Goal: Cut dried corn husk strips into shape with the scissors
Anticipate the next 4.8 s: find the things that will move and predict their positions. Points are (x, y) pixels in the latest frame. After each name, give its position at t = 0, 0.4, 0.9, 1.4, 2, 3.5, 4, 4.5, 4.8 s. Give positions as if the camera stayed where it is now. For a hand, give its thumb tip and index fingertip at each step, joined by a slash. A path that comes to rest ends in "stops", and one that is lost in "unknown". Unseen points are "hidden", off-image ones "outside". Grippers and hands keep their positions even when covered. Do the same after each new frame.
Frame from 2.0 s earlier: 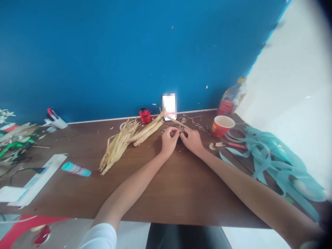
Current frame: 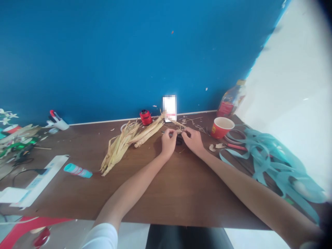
left hand: (176, 131)/(177, 133) (175, 131)/(175, 132) (177, 133)/(180, 132) (178, 134)/(181, 136) (177, 133)/(179, 134) (178, 135)/(178, 139) (178, 135)/(181, 136) stops

